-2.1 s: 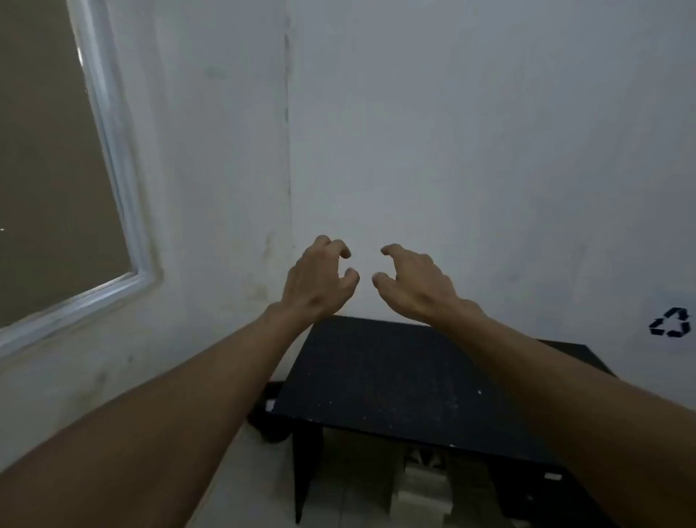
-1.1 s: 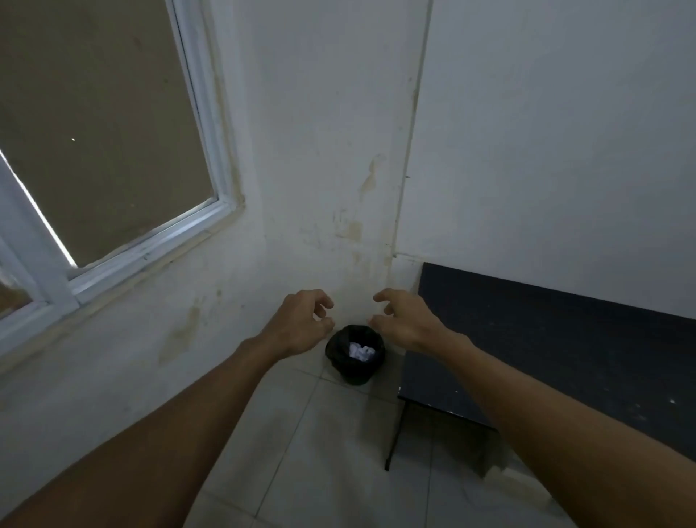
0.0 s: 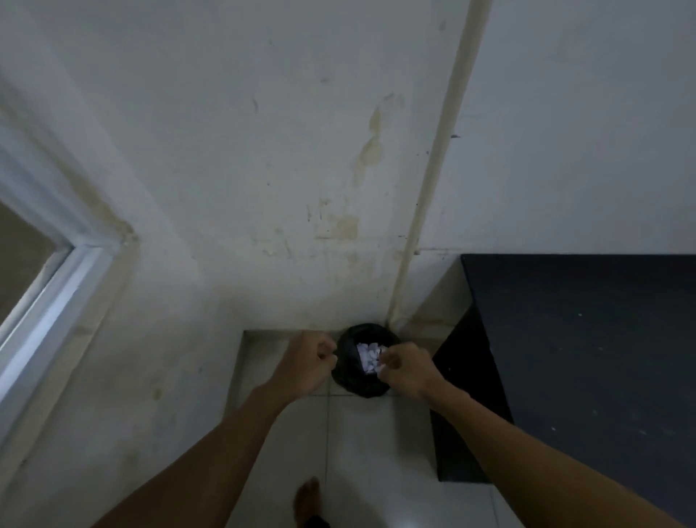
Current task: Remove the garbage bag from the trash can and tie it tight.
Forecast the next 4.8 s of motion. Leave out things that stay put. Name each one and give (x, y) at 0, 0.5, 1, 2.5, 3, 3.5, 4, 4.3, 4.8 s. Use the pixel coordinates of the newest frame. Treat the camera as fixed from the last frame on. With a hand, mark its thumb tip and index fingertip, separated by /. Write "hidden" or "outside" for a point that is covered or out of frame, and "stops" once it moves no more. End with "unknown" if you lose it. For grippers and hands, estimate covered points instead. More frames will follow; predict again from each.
left hand: (329, 356)/(332, 352) (325, 344)/(324, 337) (335, 366)/(334, 361) (345, 355)/(351, 352) (349, 351)/(354, 353) (343, 346)/(343, 345) (348, 348)/(355, 339) (359, 355)/(354, 352) (346, 339)/(348, 340)
right hand: (383, 370)/(384, 366) (366, 351)/(366, 346) (361, 371)/(359, 368) (368, 378)/(369, 365) (403, 376)/(412, 376) (384, 358)/(390, 344) (392, 367)/(395, 355) (396, 364)/(395, 361) (398, 365)/(397, 365)

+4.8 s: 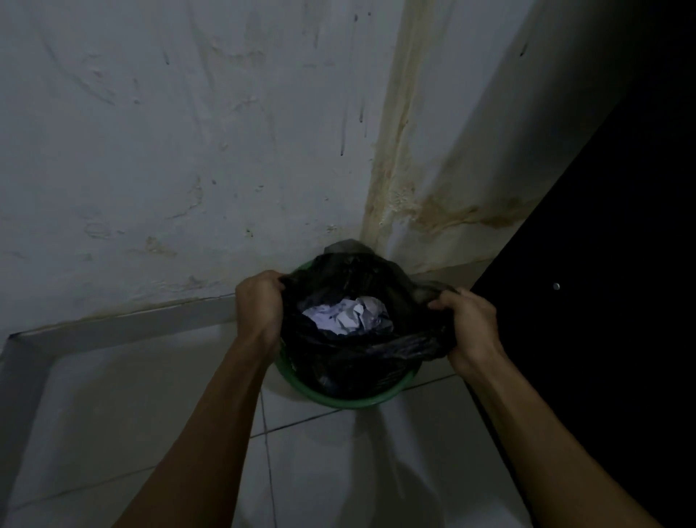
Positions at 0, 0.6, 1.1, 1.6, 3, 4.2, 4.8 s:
black garbage bag with paper waste: (353, 321) (349, 317) (347, 326) (321, 324) (340, 324) (338, 333) (335, 333)
left hand: (280, 278)/(287, 279) (306, 290)/(319, 290) (287, 280)/(313, 288) (293, 294)/(291, 252) (335, 316)/(308, 226) (334, 282)/(339, 291) (334, 256)/(346, 263)
right hand: (431, 309)/(435, 304) (391, 303)/(389, 302) (379, 279)/(385, 282) (330, 299)/(331, 301) (334, 278)/(337, 262) (375, 260)/(366, 258) (354, 297)/(341, 290)

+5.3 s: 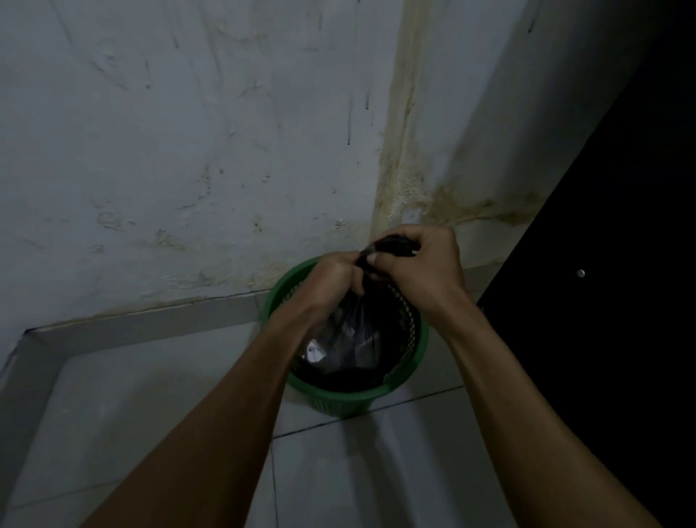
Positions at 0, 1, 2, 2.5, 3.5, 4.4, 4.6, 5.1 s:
black garbage bag with paper waste: (348, 332) (343, 334) (342, 335) (348, 335) (348, 341) (354, 347) (352, 345) (346, 346)
left hand: (362, 291)/(383, 274) (361, 280)/(373, 278) (346, 273)/(344, 271) (347, 267)/(331, 267) (351, 302)/(368, 291) (357, 274)/(382, 286) (356, 274)/(379, 286) (354, 275)/(344, 249)
right hand: (372, 256)/(373, 244) (371, 285)/(348, 267) (366, 283)/(357, 285) (364, 283)/(355, 285) (367, 285)/(359, 288) (353, 291)/(358, 280) (354, 289)/(356, 275) (361, 283)/(360, 282)

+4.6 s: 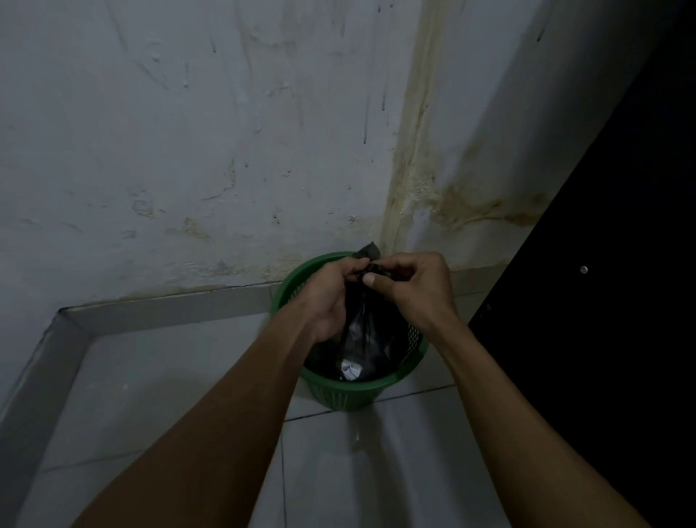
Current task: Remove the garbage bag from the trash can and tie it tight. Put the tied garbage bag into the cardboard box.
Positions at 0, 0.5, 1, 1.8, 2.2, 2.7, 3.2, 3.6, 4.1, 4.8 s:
black garbage bag with paper waste: (362, 329) (356, 330) (357, 333) (363, 336) (359, 330) (349, 328) (350, 225) hidden hidden hidden
left hand: (367, 263)/(389, 275) (366, 263)/(356, 240) (374, 285)/(371, 271) (366, 290)/(373, 294) (354, 295)/(358, 290) (350, 283)/(359, 277) (335, 148)/(347, 157) unknown
right hand: (365, 277)/(367, 264) (372, 271)/(371, 270) (380, 268)/(380, 271) (371, 265)/(370, 260) (382, 252)/(384, 242) (363, 285)/(358, 282) (368, 168)/(359, 145) unknown

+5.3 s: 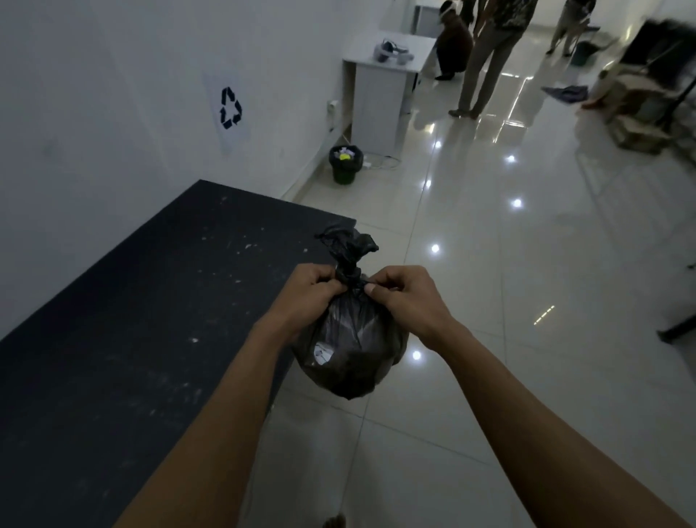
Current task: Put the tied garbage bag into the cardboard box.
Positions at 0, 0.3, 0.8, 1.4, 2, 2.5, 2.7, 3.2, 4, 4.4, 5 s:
black garbage bag with paper waste: (349, 337) (376, 256) (401, 168) (369, 129) (330, 131) (302, 173) (294, 190) (288, 227) (292, 235) stops
left hand: (345, 288)/(353, 294) (373, 211)/(376, 218) (393, 140)/(397, 136) (358, 115)/(364, 112) (321, 128)/(325, 125) (307, 172)/(297, 176) (298, 191)/(292, 194) (291, 228)/(281, 233) (290, 230)/(283, 238) (282, 235)/(275, 246) (287, 232)/(282, 242)
right hand: (367, 285)/(363, 291) (391, 210)/(388, 214) (406, 137)/(403, 138) (370, 108)/(370, 112) (331, 125)/(336, 118) (305, 161)/(305, 160) (297, 179)/(298, 179) (292, 218)/(292, 217) (301, 225)/(298, 226) (307, 210)/(299, 202) (309, 209)/(304, 206)

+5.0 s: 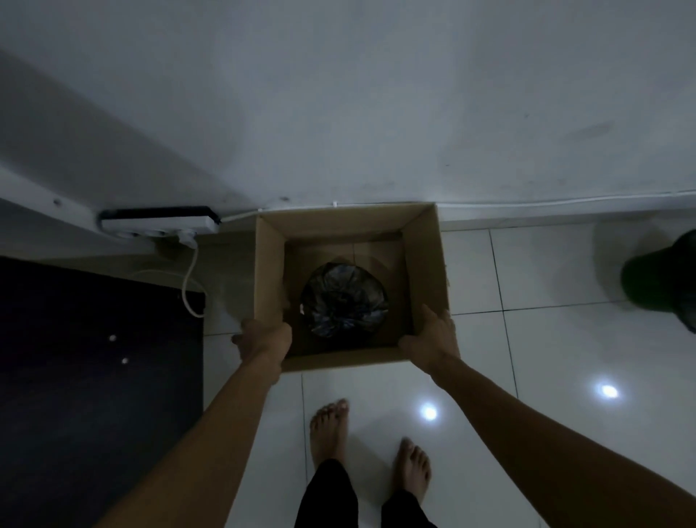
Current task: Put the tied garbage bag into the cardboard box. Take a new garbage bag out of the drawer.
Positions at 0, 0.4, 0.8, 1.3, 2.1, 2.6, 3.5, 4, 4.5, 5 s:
open cardboard box: (350, 286) (358, 342) stops
left hand: (280, 327)/(256, 321) (274, 414)/(277, 397) unknown
right hand: (401, 344)/(422, 307) (408, 433)/(420, 380) unknown

